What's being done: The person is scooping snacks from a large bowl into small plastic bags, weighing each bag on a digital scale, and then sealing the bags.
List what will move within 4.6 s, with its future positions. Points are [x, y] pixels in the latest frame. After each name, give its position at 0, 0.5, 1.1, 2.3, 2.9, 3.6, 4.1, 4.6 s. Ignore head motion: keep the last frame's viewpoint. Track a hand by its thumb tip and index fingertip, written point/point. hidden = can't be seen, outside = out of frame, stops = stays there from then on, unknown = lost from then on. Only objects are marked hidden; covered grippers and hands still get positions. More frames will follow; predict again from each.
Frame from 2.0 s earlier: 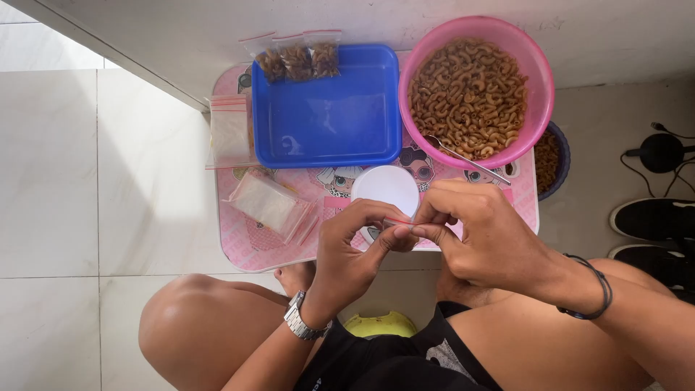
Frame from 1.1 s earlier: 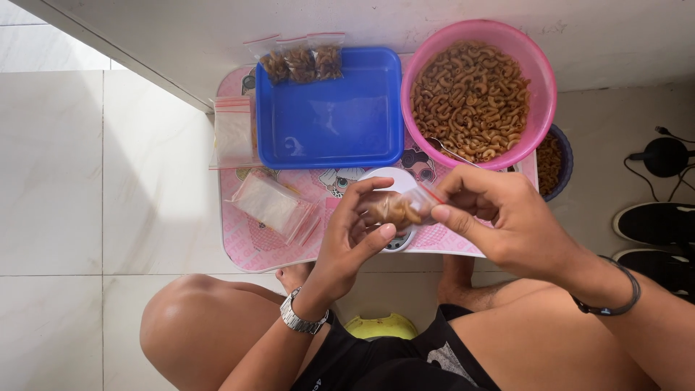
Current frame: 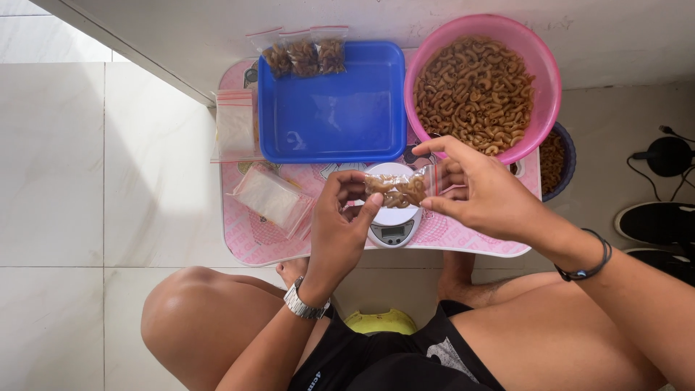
small clear zip bag of snacks: [400, 190] [396, 185] [394, 192] [391, 194] [399, 194] [410, 195] [400, 210] [400, 211]
left hand: [379, 195]/[367, 181] [376, 193]/[362, 168] [381, 202]/[377, 194] [376, 208]/[370, 200] [389, 207]/[389, 182] [396, 205]/[403, 184] [411, 227]/[402, 227] [399, 220]/[399, 228]
right hand: [422, 205]/[412, 157] [427, 189]/[419, 175] [417, 200]/[415, 195] [451, 219]/[450, 209] [451, 219]/[451, 210] [428, 191]/[425, 197] [415, 230]/[425, 234] [410, 230]/[422, 238]

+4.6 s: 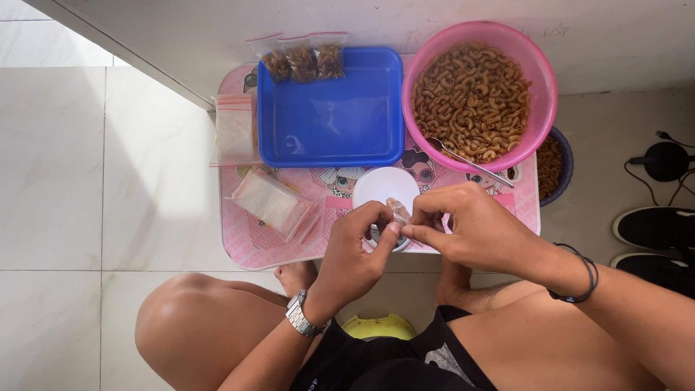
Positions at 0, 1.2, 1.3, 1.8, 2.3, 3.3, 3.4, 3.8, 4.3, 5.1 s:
small clear zip bag of snacks: [397, 214] [402, 235] [402, 236] [403, 239] [398, 237] [401, 246] stops
metal spoon: [471, 163] [471, 163] [471, 163] [471, 163] [469, 162] [471, 225] [466, 228] [460, 226] [464, 216] [473, 216]
left hand: [397, 223]/[396, 232] [433, 257]/[406, 209] [432, 259]/[406, 211] [432, 259]/[410, 214] [425, 260]/[399, 219] [430, 268]/[405, 220] [429, 265]/[405, 221] [429, 272]/[407, 227] stops
right hand: [408, 233]/[420, 242] [415, 236]/[418, 242] [417, 236]/[421, 244] [427, 220]/[430, 233] [482, 194]/[485, 164] [508, 208]/[518, 221] [484, 223]/[497, 223] [474, 208]/[487, 222] [487, 207]/[489, 213] [496, 201]/[501, 210]

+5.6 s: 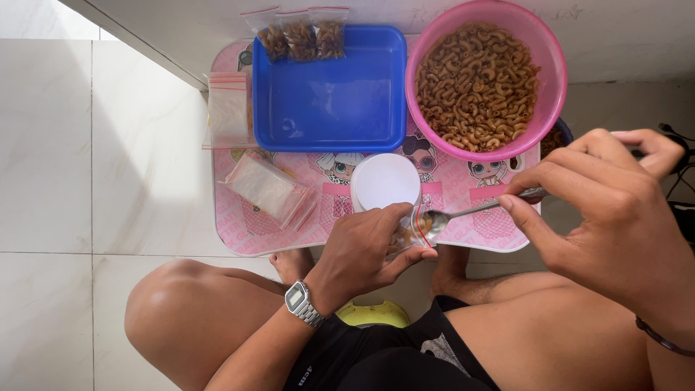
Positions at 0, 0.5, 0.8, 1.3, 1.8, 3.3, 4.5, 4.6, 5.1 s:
small clear zip bag of snacks: [407, 235] [398, 224] [397, 225] [397, 225] [384, 211] [409, 226] [404, 225] [407, 227] [403, 193]
metal spoon: [482, 207] [494, 191] [589, 75] [517, 171] [477, 140] [477, 153] stops
left hand: [433, 256]/[412, 213] [424, 246]/[401, 207] [420, 243]/[397, 207] [421, 243]/[398, 206] [365, 201]/[382, 194] [408, 230]/[406, 230] [401, 220]/[400, 226] [405, 222]/[403, 227] [398, 205]/[390, 194]
right hand: [508, 190]/[511, 199] [520, 178]/[530, 184] [660, 91]/[644, 87] [577, 161]/[569, 170] [513, 170]/[496, 173] [417, 229]/[426, 232] [426, 217]/[423, 222] [435, 219]/[427, 233] [426, 201]/[420, 181]

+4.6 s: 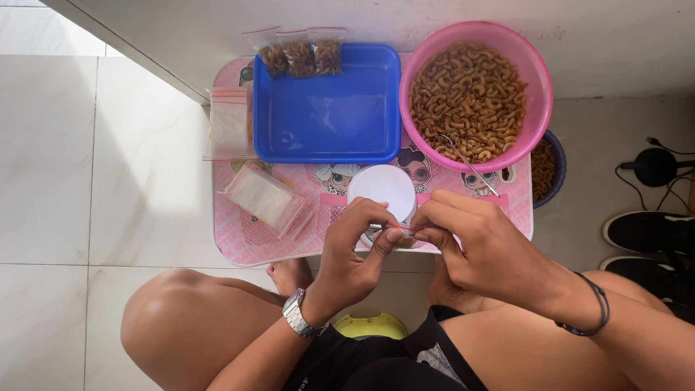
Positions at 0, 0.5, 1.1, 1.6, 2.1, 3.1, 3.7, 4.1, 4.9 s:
small clear zip bag of snacks: [401, 234] [397, 202] [403, 201] [392, 194] [386, 195] [386, 195] [386, 195] [389, 195] [393, 195]
left hand: [399, 229]/[397, 234] [392, 214]/[385, 203] [384, 204]/[376, 192] [373, 206]/[360, 177] [360, 208]/[368, 190] [361, 209]/[360, 207] [361, 210]/[358, 209] [380, 225]/[382, 208] [367, 194]/[382, 191]
right hand: [428, 227]/[420, 240] [419, 209]/[413, 190] [405, 213]/[401, 170] [414, 202]/[405, 176] [404, 200]/[396, 183] [466, 231]/[483, 224] [472, 232]/[492, 228] [470, 230]/[487, 226] [460, 232]/[479, 223]

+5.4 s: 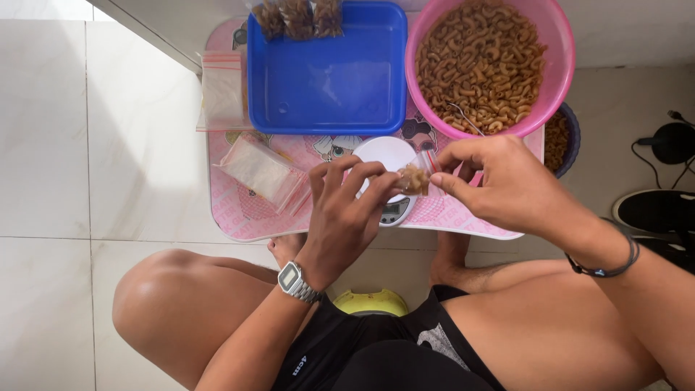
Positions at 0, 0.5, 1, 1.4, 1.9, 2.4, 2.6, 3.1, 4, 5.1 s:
small clear zip bag of snacks: [410, 180] [402, 202] [395, 196] [404, 206] [398, 209] [391, 212] [392, 209] [406, 217] [414, 228] [389, 204]
metal spoon: [474, 128] [474, 128] [474, 128] [474, 128] [472, 125] [510, 80] [501, 109] [469, 198] [478, 194] [461, 124]
left hand: [392, 182]/[394, 176] [402, 202]/[398, 208] [428, 237]/[396, 163] [423, 224]/[409, 193] [411, 224]/[392, 213] [406, 229]/[375, 225] [405, 225]/[382, 216] [421, 237]/[406, 211] [424, 254]/[414, 220] [384, 197]/[387, 193]
right hand: [432, 177]/[432, 184] [402, 218]/[427, 225] [422, 198]/[434, 208] [413, 198]/[438, 213] [480, 136]/[484, 137] [553, 97]/[544, 98] [573, 95]/[546, 104] [500, 194]/[499, 194] [519, 170]/[510, 190] [501, 156]/[478, 148]

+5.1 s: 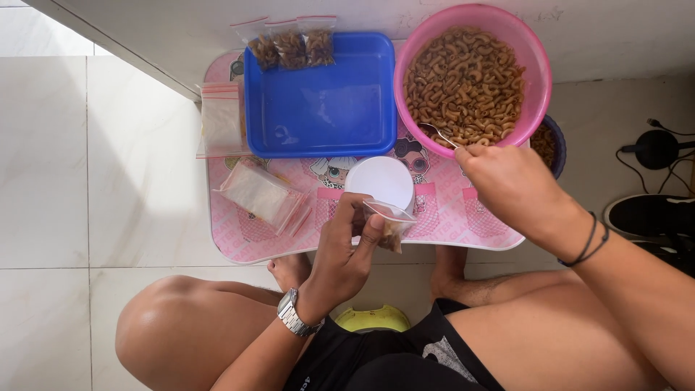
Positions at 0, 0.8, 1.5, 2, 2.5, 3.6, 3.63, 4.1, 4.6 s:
small clear zip bag of snacks: [388, 224] [397, 225] [399, 228] [398, 227] [406, 233] [391, 200] [392, 199] stops
left hand: [382, 218]/[385, 212] [395, 224]/[403, 220] [396, 227]/[396, 229] [389, 226]/[389, 226] [401, 231]/[400, 231] [391, 217]/[373, 195] [391, 218]/[374, 196] [387, 214]/[378, 186] [383, 207]/[380, 189]
right hand: [491, 172]/[470, 165] [406, 224]/[415, 227] [403, 226]/[409, 226] [404, 221]/[414, 223] [416, 225]/[421, 233] [415, 206]/[417, 191] [413, 210]/[413, 191] [404, 210]/[399, 184] [405, 210]/[395, 187]

